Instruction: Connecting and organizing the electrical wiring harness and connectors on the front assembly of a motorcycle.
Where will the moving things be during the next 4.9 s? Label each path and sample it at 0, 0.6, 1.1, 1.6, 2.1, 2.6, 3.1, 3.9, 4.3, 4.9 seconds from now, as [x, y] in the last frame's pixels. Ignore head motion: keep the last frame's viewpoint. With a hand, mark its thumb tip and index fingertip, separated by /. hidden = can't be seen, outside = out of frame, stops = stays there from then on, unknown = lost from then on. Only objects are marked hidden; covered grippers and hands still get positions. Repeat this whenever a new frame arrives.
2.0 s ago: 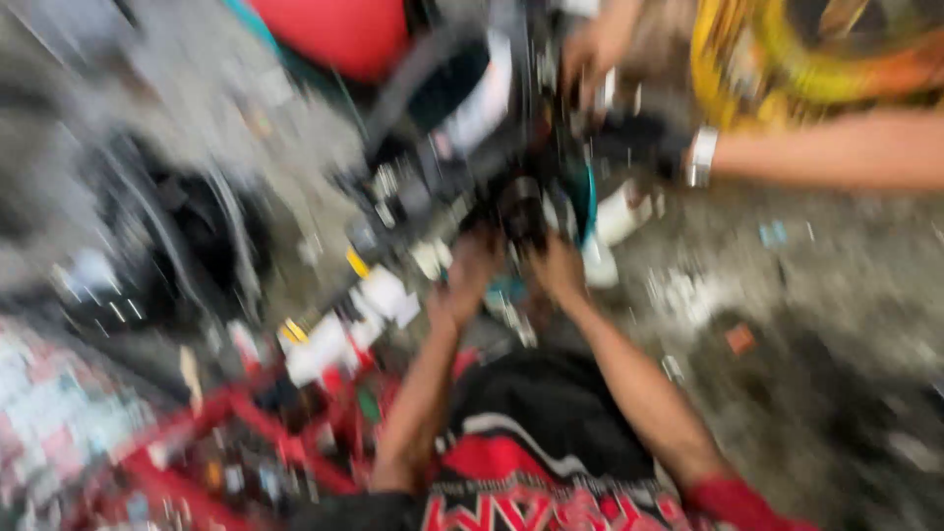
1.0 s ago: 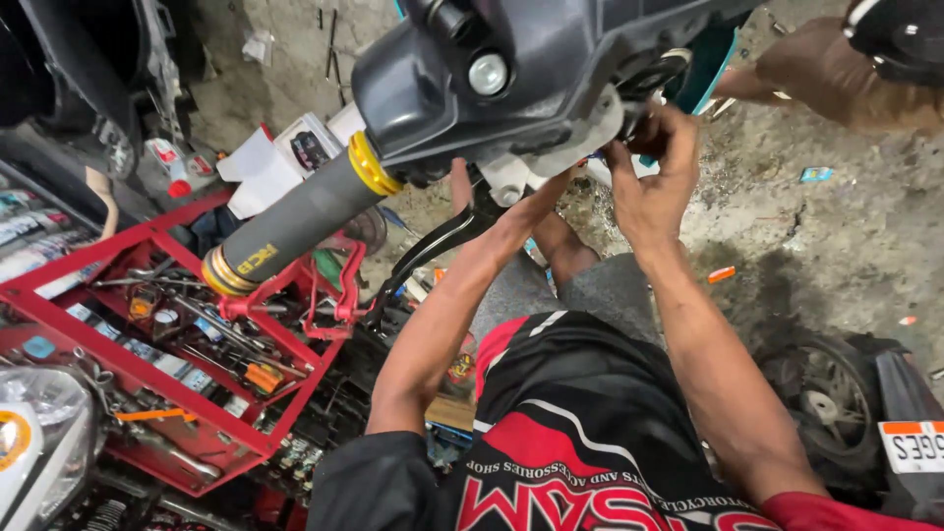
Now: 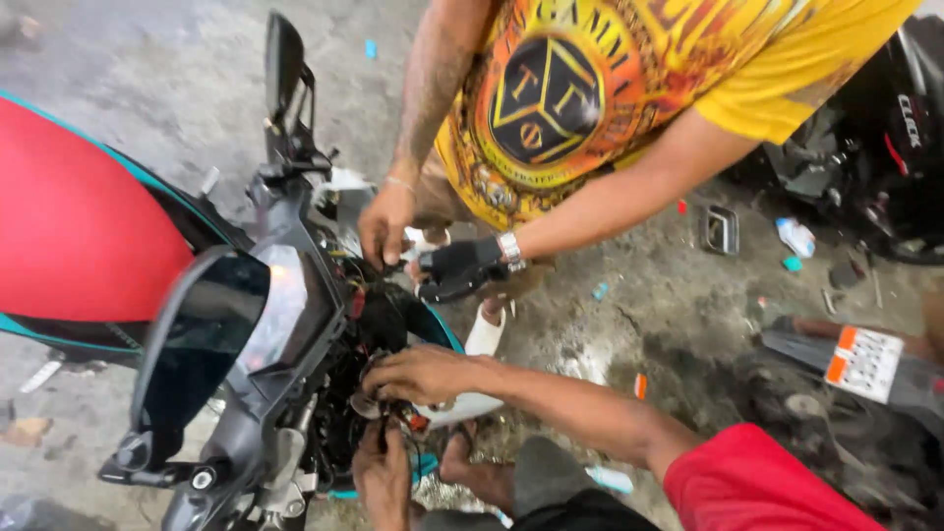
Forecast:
orange wiring connector with colored wires: [417, 423] [417, 423] [417, 423] [417, 423] [417, 423] [417, 423] [417, 423] [411, 403] [416, 404] hidden
small black and metal bulb socket: hidden hidden hidden hidden [411, 423] [362, 406] [359, 400] [372, 415] [378, 425] hidden
left hand: [391, 426]/[389, 419] [386, 417]/[407, 427] [395, 414]/[401, 431] [384, 418]/[379, 419] [383, 428]/[386, 405] [393, 426]/[382, 417] [376, 418]/[343, 398] [363, 410]/[361, 404] [362, 401]/[363, 406] [390, 399]/[384, 400]
right hand: [382, 394]/[365, 390] [377, 405]/[372, 398] [414, 418]/[380, 396] [405, 418]/[402, 390] [415, 430]/[428, 413] [386, 395]/[368, 391] [392, 389]/[362, 382] [379, 413]/[380, 413] [372, 442]/[385, 432] [386, 407]/[393, 404]

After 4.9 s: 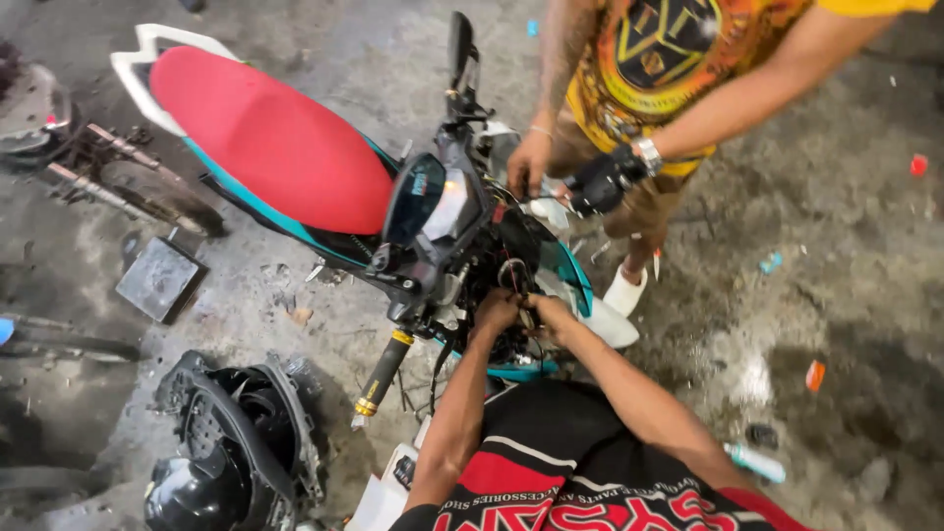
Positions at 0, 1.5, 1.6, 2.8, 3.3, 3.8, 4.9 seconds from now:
orange and gray cutting pliers: hidden hidden hidden [693, 385] hidden hidden [695, 264]
small black and metal bulb socket: hidden hidden hidden [490, 274] hidden hidden [518, 318]
left hand: [524, 295]/[520, 300] [533, 285]/[527, 288] [525, 294]/[526, 292] [502, 292]/[491, 293] unknown
right hand: [520, 297]/[527, 302] [537, 296]/[542, 295] [516, 289]/[532, 288] [676, 418]/[668, 425] [626, 415]/[636, 415] [642, 429]/[653, 423] [747, 283]/[731, 268]

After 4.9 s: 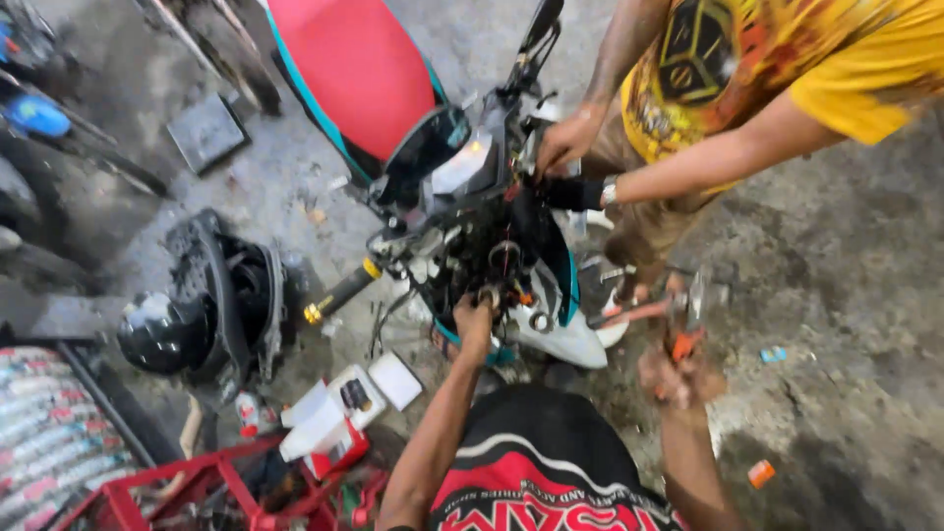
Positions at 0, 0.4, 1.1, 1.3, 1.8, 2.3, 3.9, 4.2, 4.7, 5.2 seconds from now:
orange and gray cutting pliers: [667, 317] [614, 327] [522, 290] [519, 290] [519, 312] [442, 364] hidden hidden [367, 211] hidden
small black and metal bulb socket: [487, 298] [514, 312] [487, 298] [478, 297] [455, 327] hidden [372, 445] hidden hidden hidden
left hand: [488, 293]/[483, 290] [509, 303]/[514, 316] [486, 303]/[483, 320] [477, 303]/[474, 317] [461, 322]/[460, 331] [408, 391]/[416, 399] [375, 436]/[384, 430] [310, 397]/[308, 388] [433, 396]/[428, 379] [501, 298]/[496, 274]
right hand: [696, 354]/[688, 333] [636, 322]/[603, 273] [524, 306]/[528, 299] [525, 304]/[529, 299] [528, 334]/[520, 324] [452, 375]/[460, 365] unknown

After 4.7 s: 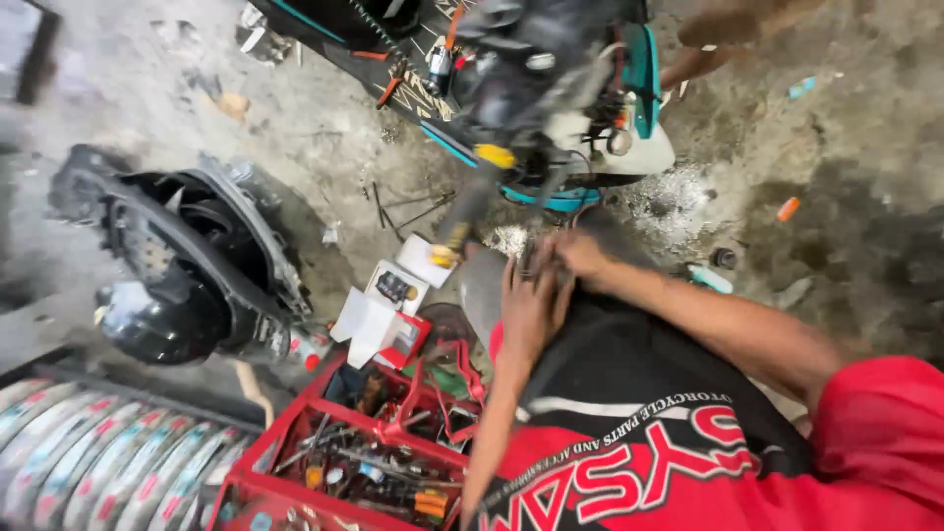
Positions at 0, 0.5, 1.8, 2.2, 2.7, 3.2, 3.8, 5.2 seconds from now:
orange wiring connector with colored wires: hidden hidden [631, 132] [630, 142] [620, 152] [611, 165] [633, 161] [658, 121]
roll of black electrical tape: [619, 142] hidden hidden hidden hidden hidden hidden [710, 130]
left hand: [572, 279]/[558, 264] [596, 136]/[582, 105] [620, 100]/[614, 97] [615, 103]/[608, 100] [602, 102]/[573, 110] [636, 114]/[621, 131] [626, 121]/[644, 102] [661, 137]/[682, 74]
right hand: [529, 242]/[529, 250] [614, 121]/[615, 93] [629, 87]/[624, 83] [641, 98]/[637, 96] [620, 134]/[609, 138] [597, 159]/[602, 167] [622, 148]/[615, 150] [695, 116]/[673, 100]

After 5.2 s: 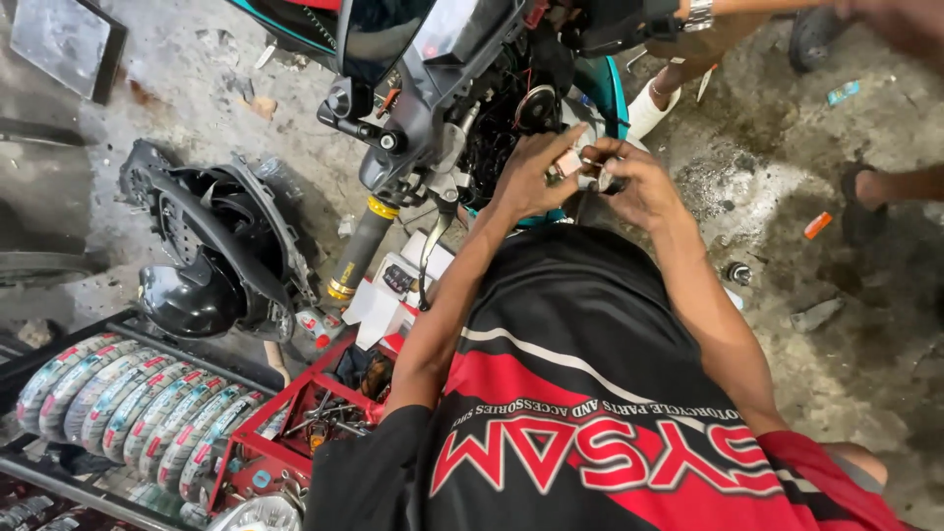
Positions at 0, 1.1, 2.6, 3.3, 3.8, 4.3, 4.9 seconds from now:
orange wiring connector with colored wires: [566, 165] [580, 159] [571, 171] [578, 157] [579, 154] [578, 172] [540, 148]
roll of black electrical tape: [608, 178] [598, 158] [596, 186] [597, 167] [598, 152] [591, 175] [585, 202]
left hand: [574, 178]/[582, 125] [585, 165]/[589, 150] [580, 162]/[582, 161] [584, 162]/[578, 139] [603, 183]/[582, 123] [591, 196]/[590, 146] [531, 118]/[554, 103]
right hand: [604, 161]/[593, 142] [605, 134]/[599, 141] [594, 183]/[586, 161] [591, 167]/[591, 155] [589, 138]/[595, 137] [603, 140]/[607, 143] [572, 154]/[577, 163]

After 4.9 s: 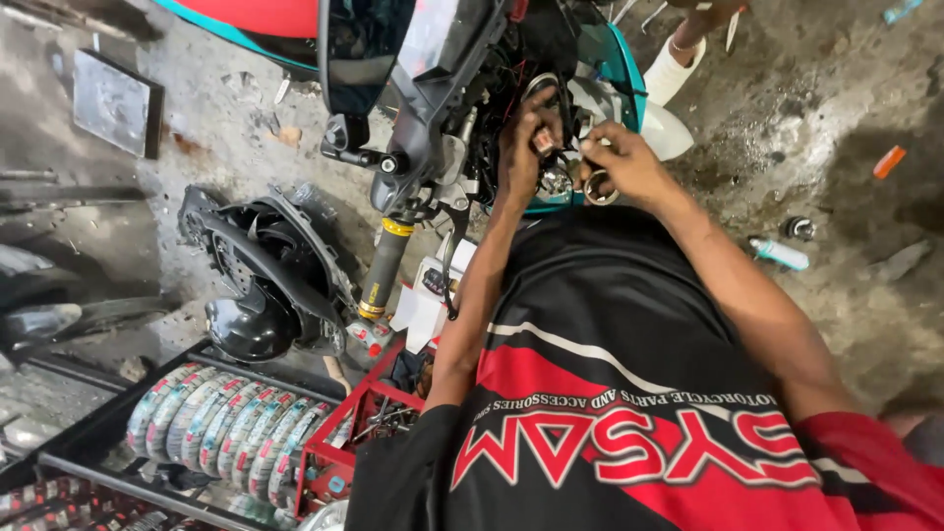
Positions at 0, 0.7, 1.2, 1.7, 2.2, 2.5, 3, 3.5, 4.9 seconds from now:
orange wiring connector with colored wires: [544, 140] [581, 151] [579, 153] [583, 153] [582, 153] [582, 148] [581, 151] [581, 139] [585, 131]
roll of black electrical tape: [600, 187] [606, 174] [611, 163] [615, 162] [616, 152] [615, 152] stops
left hand: [531, 112]/[554, 92] [587, 171]/[582, 127] [586, 173]/[583, 125] [577, 168]/[588, 121] [578, 160]/[594, 124] [580, 159]/[593, 123] [578, 161]/[591, 131] [576, 151]/[583, 122] [584, 138]/[598, 105]
right hand: [580, 141]/[587, 149] [586, 134]/[587, 137] [602, 126]/[599, 125] [599, 133]/[595, 122] [599, 136]/[608, 108] [599, 132]/[604, 124] [598, 133]/[598, 126] [599, 128]/[595, 129] [587, 156]/[604, 139]

